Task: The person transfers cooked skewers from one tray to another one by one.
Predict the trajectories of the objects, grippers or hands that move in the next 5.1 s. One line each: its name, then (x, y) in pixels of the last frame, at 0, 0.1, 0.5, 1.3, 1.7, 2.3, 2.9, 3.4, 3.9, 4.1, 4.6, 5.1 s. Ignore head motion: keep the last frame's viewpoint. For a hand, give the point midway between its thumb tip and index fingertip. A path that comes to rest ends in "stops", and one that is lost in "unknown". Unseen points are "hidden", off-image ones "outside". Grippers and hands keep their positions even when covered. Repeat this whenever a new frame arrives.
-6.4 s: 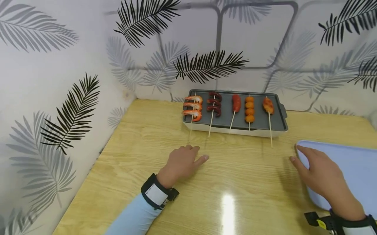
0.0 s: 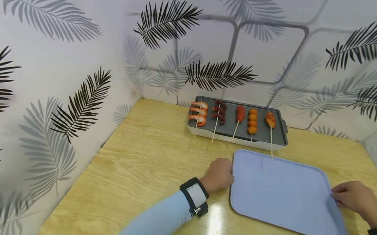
light blue rectangular tray: (284, 191) (282, 191) (269, 190) (247, 184) (239, 183) (234, 182) stops
left hand: (225, 171) (223, 171) (213, 171) (199, 168) (192, 166) (189, 165) (188, 166) stops

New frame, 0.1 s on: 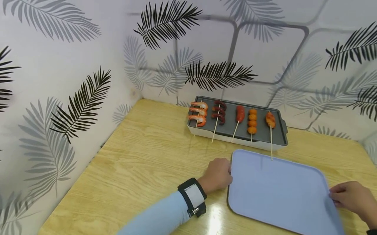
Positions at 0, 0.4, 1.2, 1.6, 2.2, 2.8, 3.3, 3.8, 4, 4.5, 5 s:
light blue rectangular tray: (282, 191) (269, 190) (247, 184) (238, 183) (234, 182) stops
left hand: (223, 172) (213, 171) (199, 168) (192, 166) (189, 165) (188, 166) stops

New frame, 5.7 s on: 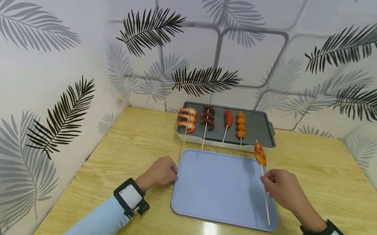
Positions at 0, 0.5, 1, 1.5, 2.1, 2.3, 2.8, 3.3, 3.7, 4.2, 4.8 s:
chicken wing skewer: (260, 155) (263, 167) (259, 172) stops
orange meatball skewer: (241, 127) (241, 127) (241, 127) (241, 127) (241, 127) (241, 127) (241, 127) (241, 126) (240, 126) (241, 126) (248, 131)
right hand: (258, 176) (260, 186) (257, 190) (256, 191) (257, 191) (257, 183) (242, 143) (240, 139) (239, 140) (241, 141) (246, 149)

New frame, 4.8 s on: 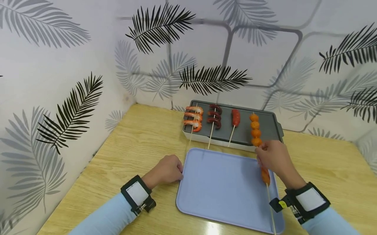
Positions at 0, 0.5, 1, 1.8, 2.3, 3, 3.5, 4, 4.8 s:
orange meatball skewer: (256, 132) (262, 151) (260, 174) (256, 181) (258, 184) (249, 175) stops
right hand: (253, 150) (259, 169) (257, 192) (256, 200) (257, 203) (258, 180) (236, 139) (231, 132) (233, 132)

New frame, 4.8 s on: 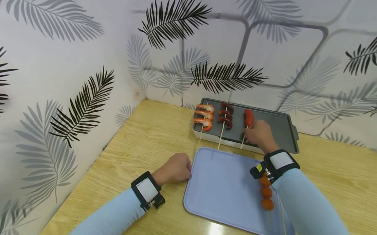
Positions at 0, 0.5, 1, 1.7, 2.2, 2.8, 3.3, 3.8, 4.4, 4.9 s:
red sausage skewer: (249, 119) (258, 126) (260, 161) (256, 174) (254, 175) stops
right hand: (244, 133) (251, 144) (253, 179) (251, 190) (249, 191) (251, 190) (250, 190) (251, 191) (284, 180) (283, 188)

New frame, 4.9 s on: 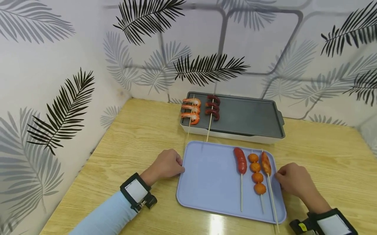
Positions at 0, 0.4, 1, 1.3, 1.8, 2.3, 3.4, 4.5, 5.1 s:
dark red octopus tentacle skewer: (213, 108) (213, 108) (213, 108) (214, 109) (215, 110) (221, 114) (225, 157) (225, 167) (225, 167)
left hand: (182, 166) (186, 156) (206, 134) (210, 133) (212, 134) (215, 142) (220, 197) (221, 201) (221, 202)

